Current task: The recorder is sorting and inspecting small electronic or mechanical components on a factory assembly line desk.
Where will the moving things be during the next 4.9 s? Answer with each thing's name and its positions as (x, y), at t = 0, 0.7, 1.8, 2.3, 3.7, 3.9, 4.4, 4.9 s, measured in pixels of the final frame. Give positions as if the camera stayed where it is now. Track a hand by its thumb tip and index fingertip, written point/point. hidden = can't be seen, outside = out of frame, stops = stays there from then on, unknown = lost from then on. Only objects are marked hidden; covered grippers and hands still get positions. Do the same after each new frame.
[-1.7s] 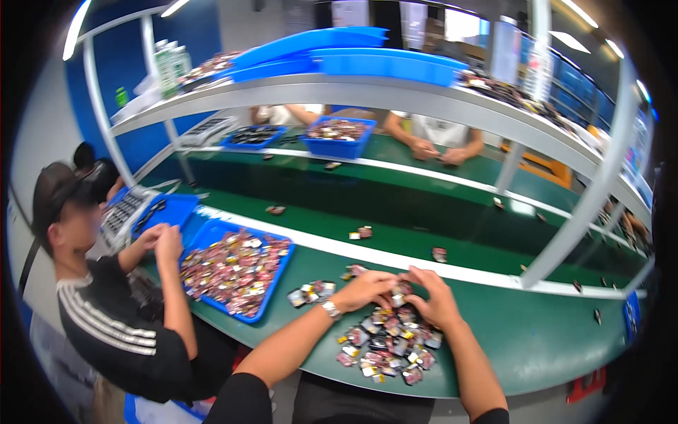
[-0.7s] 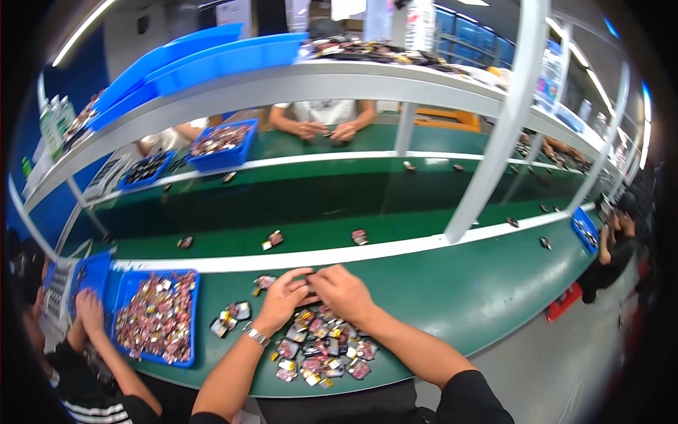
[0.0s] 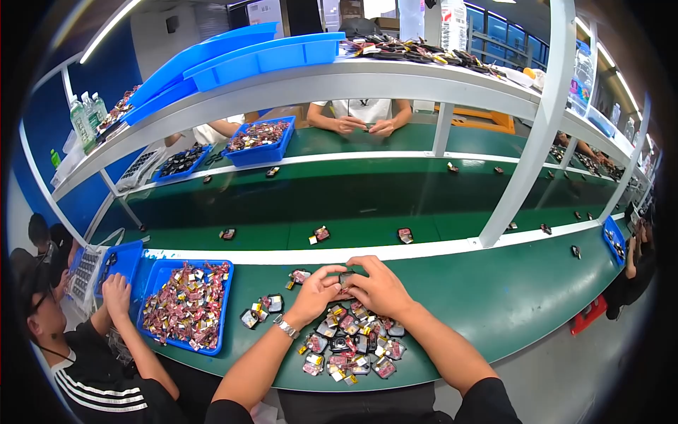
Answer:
small black module with red circuit board and battery: (344, 281) (353, 284) (348, 282) (356, 278) (355, 275) (356, 276) (357, 277) (425, 219)
right hand: (353, 290)/(352, 283) (352, 294)/(350, 289) (347, 291)/(340, 281) (350, 290)/(346, 279) (352, 279)/(353, 269) (352, 280)/(353, 271) (353, 280)/(355, 273) (422, 221)/(427, 219)

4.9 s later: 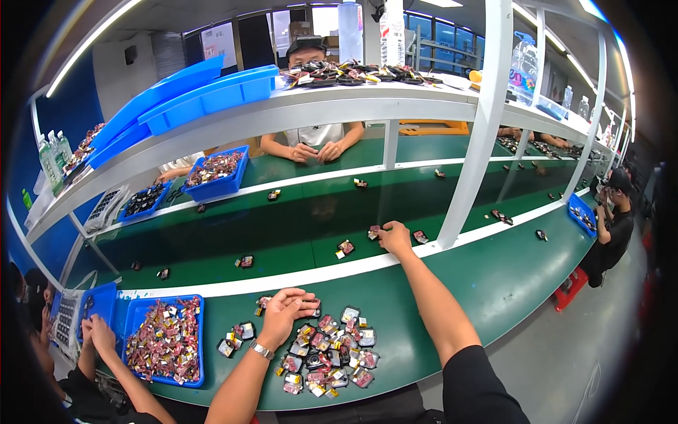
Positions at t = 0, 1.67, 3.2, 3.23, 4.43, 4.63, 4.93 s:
small black module with red circuit board and battery: (374, 232) (408, 223) stops
small black module with red circuit board and battery: (345, 249) (358, 245) (281, 301) (282, 301) (302, 302) stops
right hand: (378, 233)/(384, 230) (360, 249)/(377, 232) (310, 307)/(307, 297) stops

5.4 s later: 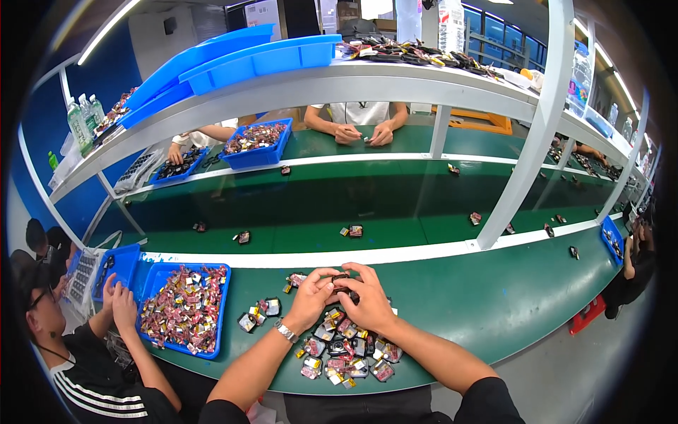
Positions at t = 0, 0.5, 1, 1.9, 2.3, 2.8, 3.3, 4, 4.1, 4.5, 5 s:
small black module with red circuit board and battery: (341, 282) (321, 283) (325, 284) (335, 281) (340, 242) (356, 244) stops
small black module with red circuit board and battery: (354, 231) (354, 231) (354, 231) (354, 231) (354, 231) (381, 235) (337, 307) (332, 297) (333, 298) (340, 315) (353, 302)
right hand: (344, 293)/(339, 281) (344, 288)/(342, 282) (347, 288)/(347, 280) (345, 283)/(347, 274) (353, 235)/(358, 230) (390, 234)/(406, 223) (358, 294)/(350, 269) (350, 295)/(349, 288) stops

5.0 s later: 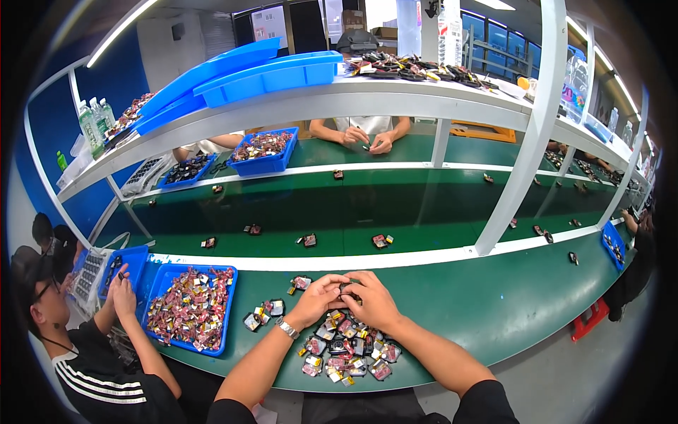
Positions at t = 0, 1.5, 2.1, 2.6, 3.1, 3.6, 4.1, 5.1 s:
right hand: (348, 298)/(347, 292) (348, 296)/(343, 287) (349, 295)/(343, 286) (352, 293)/(347, 287) (349, 293)/(348, 287) (349, 291)/(348, 281) (351, 290)/(352, 280) (354, 280)/(356, 274)

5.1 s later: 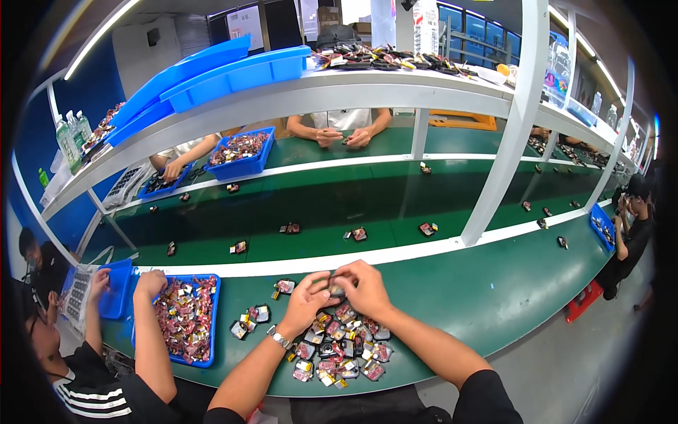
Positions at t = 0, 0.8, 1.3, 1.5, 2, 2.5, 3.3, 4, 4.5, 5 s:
small black module with red circuit board and battery: (336, 287) (396, 226) stops
small black module with red circuit board and battery: (358, 234) (368, 233) (325, 293) (316, 298) (315, 292) (329, 290) (330, 288) (336, 285) (343, 284) (336, 281)
left hand: (328, 293)/(328, 275) (324, 289)/(329, 285) (317, 281)/(333, 289) (321, 287)/(334, 284) (327, 295)/(333, 281) (328, 298)/(334, 283) unknown
right hand: (340, 279)/(341, 273) (368, 239)/(384, 226) (343, 301)/(342, 269) (342, 305)/(333, 274) (338, 300)/(336, 294) (338, 305)/(336, 299) (336, 300)/(332, 292) (334, 302)/(329, 295) (336, 301)/(333, 291) (335, 295)/(334, 288)

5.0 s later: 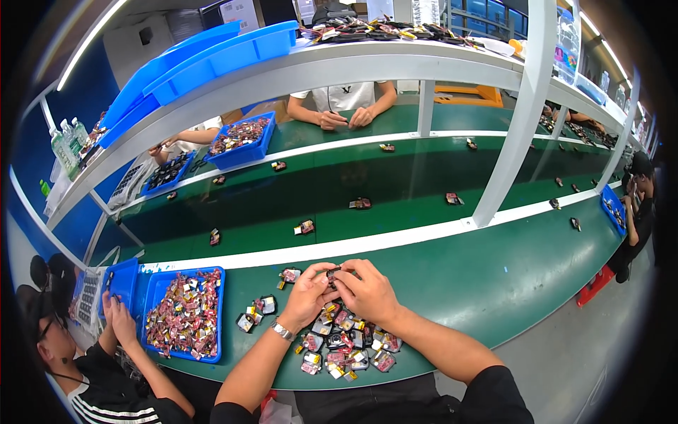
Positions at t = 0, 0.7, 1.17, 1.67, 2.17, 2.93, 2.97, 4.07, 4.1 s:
small black module with red circuit board and battery: (333, 278) (333, 279) (335, 277) (334, 278) (334, 279) (345, 264) (355, 255) (408, 218) (408, 218)
small black module with red circuit board and battery: (360, 204) (360, 204) (360, 204) (360, 204) (360, 204) (360, 204) (360, 204) (335, 281) (331, 285)
right hand: (341, 283)/(339, 276) (338, 282)/(338, 274) (341, 280)/(340, 271) (339, 283)/(341, 277) (339, 281)/(342, 275) (352, 261)/(352, 252) (361, 250)/(361, 242) (358, 286)/(344, 249) (354, 293)/(338, 257)

